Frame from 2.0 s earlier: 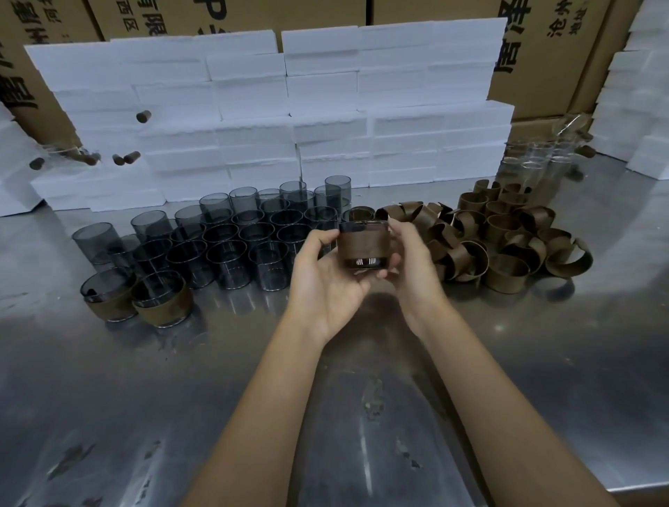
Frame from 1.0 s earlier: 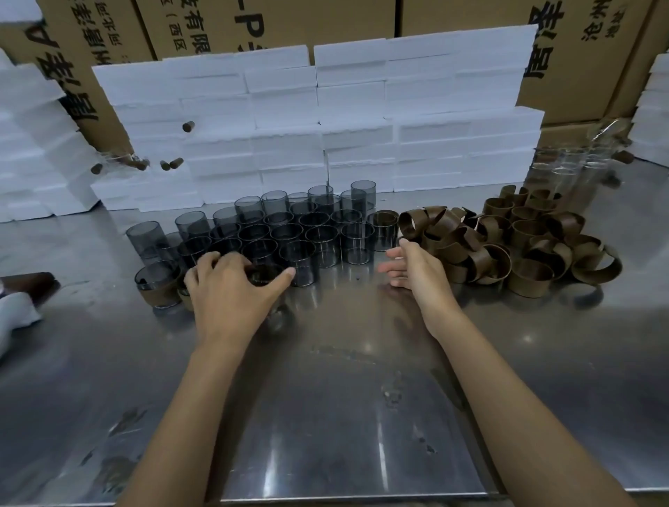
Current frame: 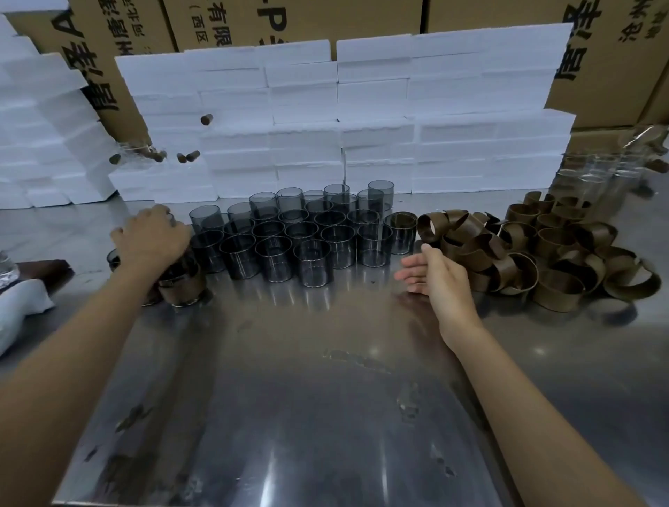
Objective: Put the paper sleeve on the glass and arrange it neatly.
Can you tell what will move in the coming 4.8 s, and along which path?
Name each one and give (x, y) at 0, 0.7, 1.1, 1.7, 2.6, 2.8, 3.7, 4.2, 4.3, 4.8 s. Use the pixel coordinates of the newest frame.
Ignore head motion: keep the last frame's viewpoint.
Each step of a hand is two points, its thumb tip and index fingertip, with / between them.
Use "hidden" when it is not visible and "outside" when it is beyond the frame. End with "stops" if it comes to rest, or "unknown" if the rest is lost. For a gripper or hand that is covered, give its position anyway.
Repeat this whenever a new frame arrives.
smoky ribbed glass: (164, 222) (165, 195) (312, 193) (417, 252) (421, 249) (417, 248) (414, 251) (408, 242) (410, 241) (404, 248)
left hand: (179, 227)/(166, 219) (167, 198)/(156, 197) (305, 181)/(300, 182) (397, 241)/(398, 243) (407, 227)/(408, 236) (398, 229)/(396, 241) (403, 231)/(411, 253) (383, 242)/(393, 221) (392, 246)/(399, 217) (391, 233)/(381, 244)
right hand: (423, 247)/(401, 266) (419, 243)/(398, 266) (415, 234)/(400, 247) (443, 226)/(402, 253) (440, 219)/(397, 245) (446, 227)/(409, 245) (437, 233)/(403, 249) (430, 234)/(405, 243) (431, 235)/(407, 239) (411, 227)/(388, 241)

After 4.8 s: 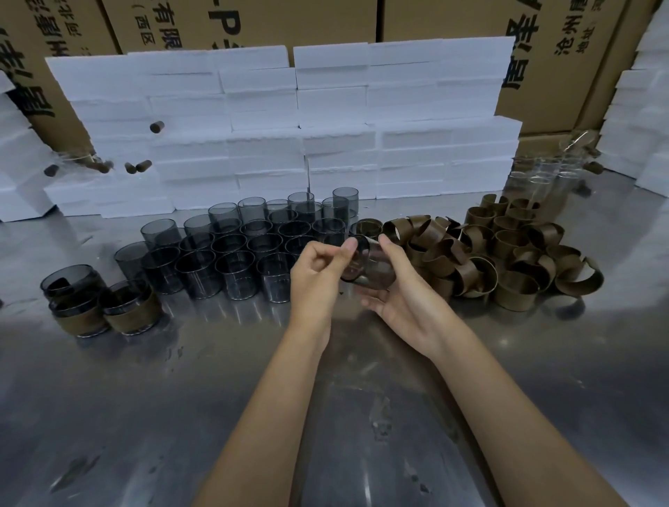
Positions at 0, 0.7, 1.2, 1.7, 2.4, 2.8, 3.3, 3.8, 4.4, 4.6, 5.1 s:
smoky ribbed glass: (368, 262) (368, 259) (357, 261) (347, 261) (359, 262) (361, 265) (364, 268) (364, 275) (377, 306) stops
brown paper sleeve: (397, 231) (397, 231) (392, 230) (393, 210) (393, 244) (370, 265) (373, 269) (363, 282) (377, 293) stops
left hand: (356, 244)/(346, 255) (358, 241)/(357, 227) (358, 249)/(350, 242) (353, 248)/(345, 242) (365, 251)/(360, 246) (371, 254)/(366, 245) (370, 261)/(366, 249) (339, 247)/(359, 255) (367, 252)/(384, 275) (370, 252)/(379, 284) (367, 246)/(368, 286)
right hand: (375, 237)/(353, 251) (380, 242)/(365, 251) (382, 237)/(379, 236) (393, 211)/(399, 206) (387, 244)/(373, 242) (366, 223)/(349, 251) (380, 226)/(357, 247) (377, 236)/(364, 259) (377, 256)/(378, 277) (370, 261)/(365, 269) (375, 258)/(381, 275)

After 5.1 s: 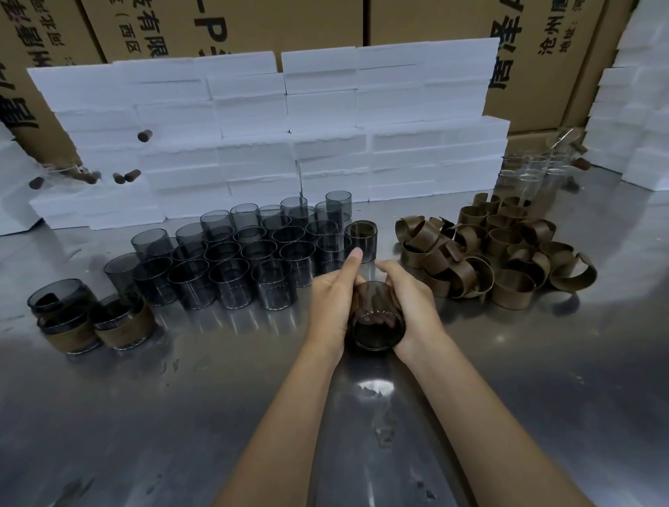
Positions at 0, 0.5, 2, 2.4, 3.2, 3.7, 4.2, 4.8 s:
smoky ribbed glass: (375, 315) (381, 272) (351, 266) (288, 253) (170, 316) stops
brown paper sleeve: (375, 300) (386, 268) (351, 272) (287, 264) (173, 326) stops
smoky ribbed glass: (273, 283) (273, 283) (273, 283) (273, 284) (272, 284) (319, 265) (375, 268) (370, 270)
left hand: (363, 250)/(365, 290) (383, 253)/(379, 261) (365, 248)/(356, 246) (318, 249)/(275, 241) (279, 279)/(256, 264) (342, 267)/(305, 251) (364, 265)/(362, 265) (350, 263)/(353, 265)
right hand: (370, 261)/(378, 279) (421, 241)/(395, 241) (359, 264)/(360, 243) (387, 265)/(378, 259) (381, 266)/(373, 263) (367, 243)/(353, 260) (362, 250)/(346, 264) (397, 252)/(366, 266)

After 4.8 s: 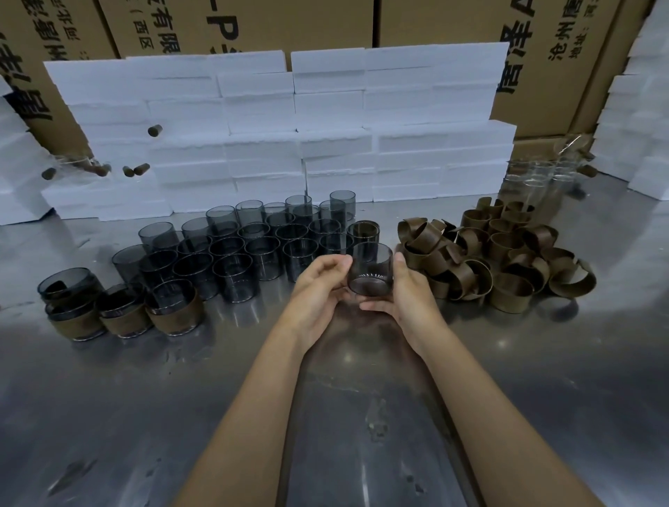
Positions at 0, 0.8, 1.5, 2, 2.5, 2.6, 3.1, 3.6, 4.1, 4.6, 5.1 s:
smoky ribbed glass: (370, 270) (370, 269) (363, 266) (368, 269) (372, 263) (373, 264) (361, 271) (368, 266) (372, 265) (364, 268) (355, 263)
brown paper sleeve: (445, 257) (445, 257) (445, 257) (445, 257) (445, 257) (445, 257) (445, 257) (445, 257) (445, 257) (449, 252) (385, 249)
left hand: (351, 261)/(353, 264) (365, 250)/(360, 259) (352, 241)/(373, 255) (355, 248)/(372, 275) (363, 275)/(371, 246) (374, 273)/(371, 245) (356, 248)/(357, 255) (373, 250)/(379, 252) (356, 243)/(384, 256) (362, 245)/(367, 250) (350, 244)/(358, 243)
right hand: (398, 253)/(367, 266) (386, 239)/(363, 255) (369, 243)/(364, 255) (388, 240)/(363, 263) (390, 242)/(366, 256) (394, 242)/(366, 257) (380, 246)/(353, 263) (376, 248)/(377, 254) (361, 252)/(389, 259) (428, 244)/(455, 235) (365, 264)/(389, 232)

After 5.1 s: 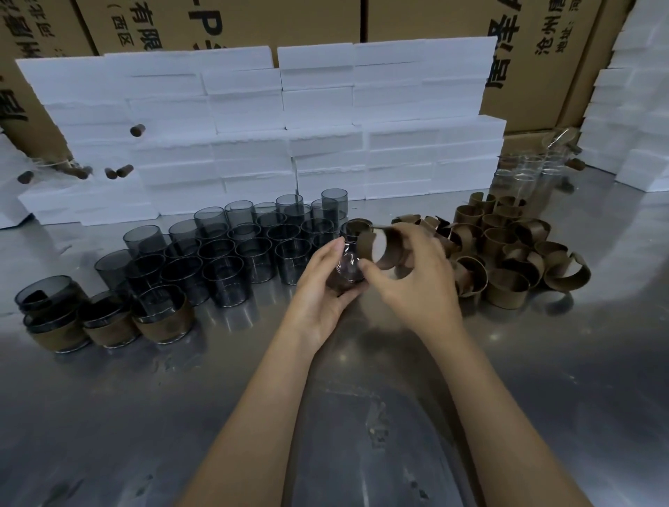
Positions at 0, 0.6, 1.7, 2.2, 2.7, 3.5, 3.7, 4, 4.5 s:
smoky ribbed glass: (350, 263) (365, 267) (369, 282) (378, 309) (379, 315) (387, 251) (382, 247) (356, 241) (336, 266)
brown paper sleeve: (380, 248) (371, 264) (368, 286) (376, 294) (378, 300) (399, 254) (389, 247) (356, 243) (336, 274)
left hand: (345, 244)/(352, 242) (371, 256)/(368, 247) (361, 250)/(372, 258) (361, 257)/(363, 277) (366, 255)/(366, 269) (402, 263)/(369, 238) (384, 247)/(362, 233) (328, 243)/(341, 243) (363, 262)/(324, 252)
right hand: (360, 264)/(384, 231) (381, 237)/(374, 234) (390, 246)/(375, 260) (372, 254)/(383, 280) (371, 250)/(386, 278) (410, 237)/(377, 238) (406, 236)/(371, 236) (374, 253)/(377, 228) (353, 282)/(350, 258)

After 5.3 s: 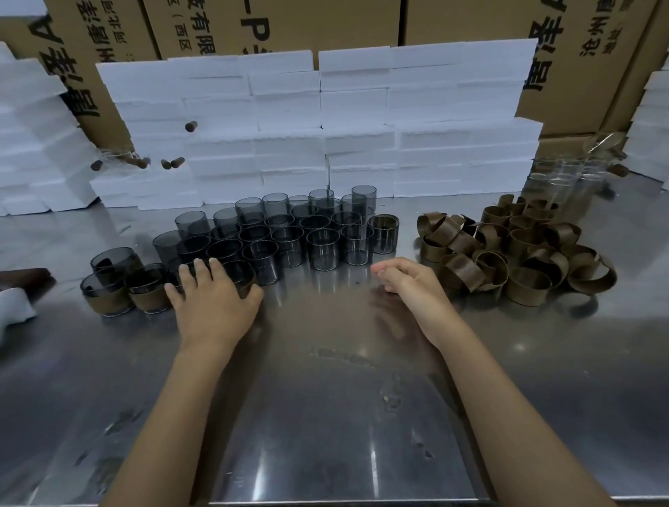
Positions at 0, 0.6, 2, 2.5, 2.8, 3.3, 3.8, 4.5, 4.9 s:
smoky ribbed glass: (186, 286) (200, 280) stops
smoky ribbed glass: (236, 278) (232, 257) stops
brown paper sleeve: (240, 286) (192, 293) hidden hidden hidden hidden hidden hidden hidden
smoky ribbed glass: (261, 261) (263, 260) (385, 244) (395, 250) (395, 245) (390, 247) (391, 247) (398, 235) (387, 244)
left hand: (253, 282)/(205, 257) (269, 265)/(258, 250) (388, 225)/(383, 243) (408, 231)/(383, 234) (384, 226)/(373, 231) (389, 218)/(405, 224) (374, 228)/(373, 235) (392, 228)/(379, 228) (367, 225)/(372, 239)
right hand: (381, 269)/(370, 268) (378, 268)/(369, 270) (402, 233)/(393, 244) (414, 222)/(379, 238) (419, 236)/(395, 241) (389, 224)/(374, 233) (411, 227)/(395, 238) (402, 233)/(389, 227) (393, 234)/(376, 231)

